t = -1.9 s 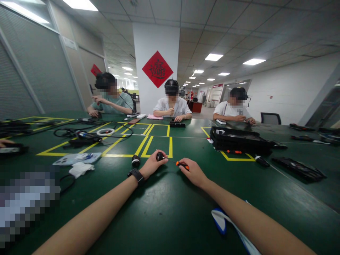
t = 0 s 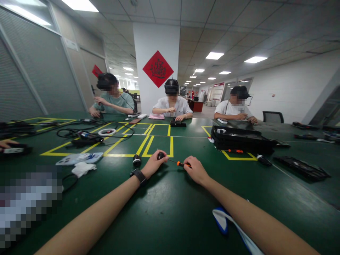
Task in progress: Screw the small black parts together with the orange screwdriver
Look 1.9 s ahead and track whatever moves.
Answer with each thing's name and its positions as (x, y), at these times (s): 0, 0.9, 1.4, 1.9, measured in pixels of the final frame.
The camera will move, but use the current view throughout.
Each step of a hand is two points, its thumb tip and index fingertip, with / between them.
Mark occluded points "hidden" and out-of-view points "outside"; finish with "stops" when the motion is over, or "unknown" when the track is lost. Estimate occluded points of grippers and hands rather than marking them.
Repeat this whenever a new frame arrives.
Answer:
right hand: (185, 165)/(184, 165) (188, 163)/(185, 160) (189, 160)/(186, 157) (189, 160)/(186, 155)

